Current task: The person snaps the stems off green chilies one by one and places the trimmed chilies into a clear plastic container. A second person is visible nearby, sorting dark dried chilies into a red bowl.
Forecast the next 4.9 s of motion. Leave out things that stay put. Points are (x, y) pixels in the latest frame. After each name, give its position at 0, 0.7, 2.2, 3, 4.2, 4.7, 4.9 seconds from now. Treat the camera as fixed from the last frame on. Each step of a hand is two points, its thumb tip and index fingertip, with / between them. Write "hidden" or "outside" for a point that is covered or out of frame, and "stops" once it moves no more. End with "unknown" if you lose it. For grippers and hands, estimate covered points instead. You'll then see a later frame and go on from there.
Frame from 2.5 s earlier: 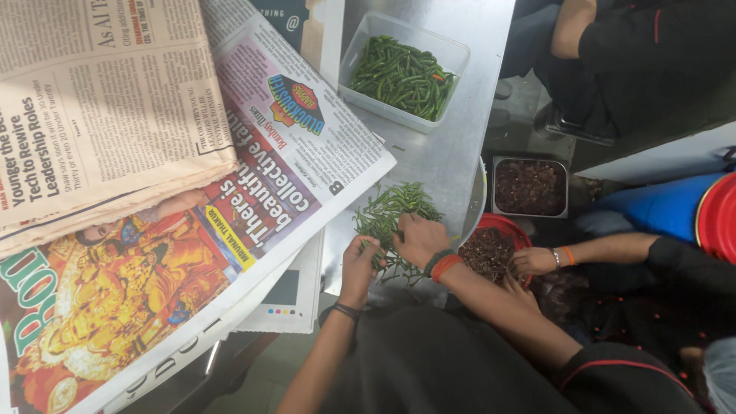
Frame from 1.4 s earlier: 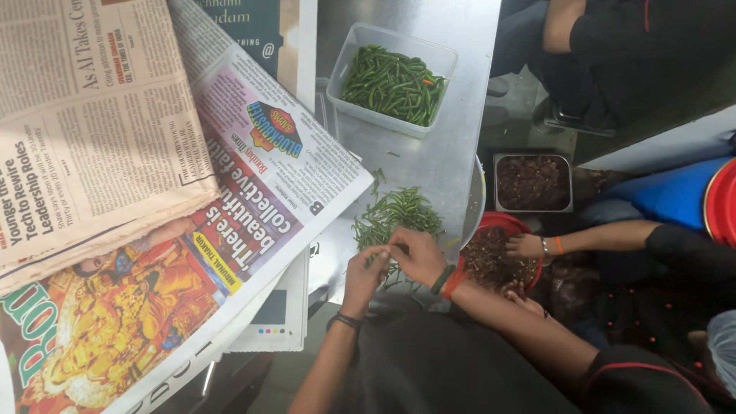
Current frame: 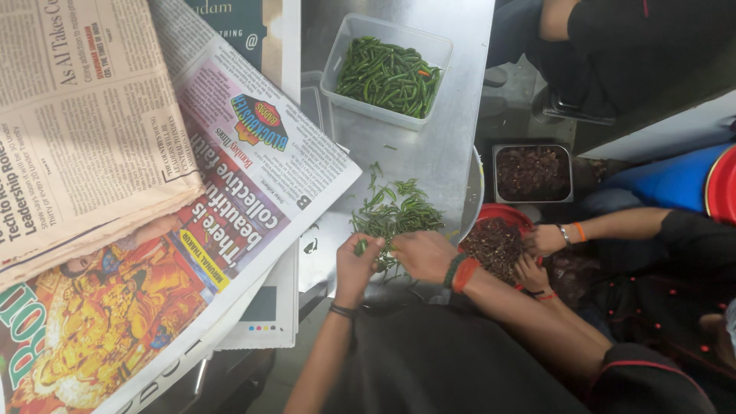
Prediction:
handful of green chilies: (367, 248) (366, 251) (368, 263) (364, 263) (359, 262) (375, 272) (370, 265)
left hand: (380, 241)/(376, 247) (385, 245)/(383, 243) (372, 256)/(379, 247) (363, 248)/(369, 247) (368, 257)/(374, 252) (376, 260)/(385, 259) (373, 247)/(380, 245)
right hand: (393, 254)/(403, 253) (388, 250)/(393, 249) (387, 226)/(382, 212) (393, 248)/(385, 245) (376, 247)/(377, 242) (425, 205)/(416, 198) (418, 208)/(413, 201)

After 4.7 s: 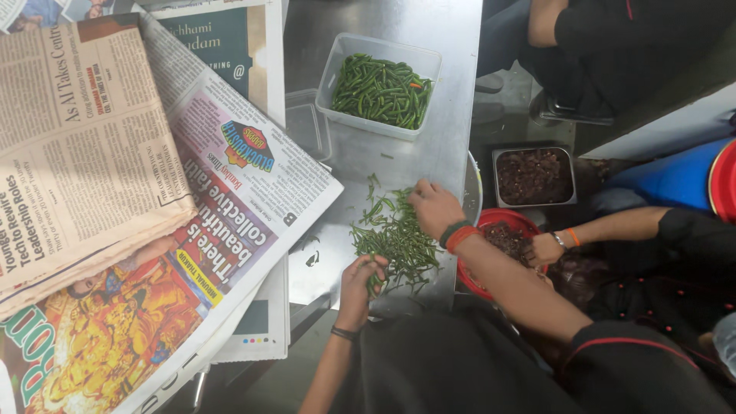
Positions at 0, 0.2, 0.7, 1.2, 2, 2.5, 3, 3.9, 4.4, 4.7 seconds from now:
handful of green chilies: (374, 277) (369, 271) (372, 258) (358, 246) (366, 248) (359, 254) (375, 255) (380, 86) hidden hidden
single green chili: hidden hidden hidden hidden hidden hidden hidden hidden (397, 246) (382, 253)
left hand: (374, 265)/(383, 264) (370, 252)/(378, 250) (375, 248)/(378, 234) (366, 236)/(366, 237) (384, 242)/(381, 240) (366, 237)/(366, 246) (396, 251)/(394, 251) (361, 63)/(363, 73) (401, 249)/(397, 243) (392, 248)/(386, 256)
right hand: (420, 208)/(411, 202) (413, 211)/(408, 205) (407, 219)/(402, 215) (379, 231)/(385, 233) (393, 243)/(393, 237) (401, 227)/(399, 224) (401, 232)/(403, 231) (421, 262)/(420, 252) (403, 243)/(403, 241) (406, 224)/(408, 220)

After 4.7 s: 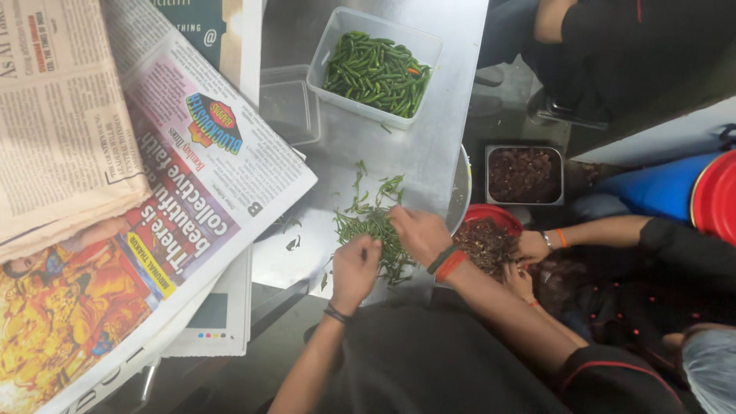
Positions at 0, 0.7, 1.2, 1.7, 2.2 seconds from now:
single green chili: (367, 250) (371, 256) (364, 268) (370, 252) (362, 249)
left hand: (377, 245)/(370, 253) (381, 256)/(372, 253) (364, 254)/(366, 266) (380, 251)/(377, 249) (369, 247)/(370, 260)
right hand: (394, 222)/(396, 217) (392, 246)/(386, 238) (387, 243)/(382, 235) (378, 238)/(378, 239) (377, 236)/(383, 235)

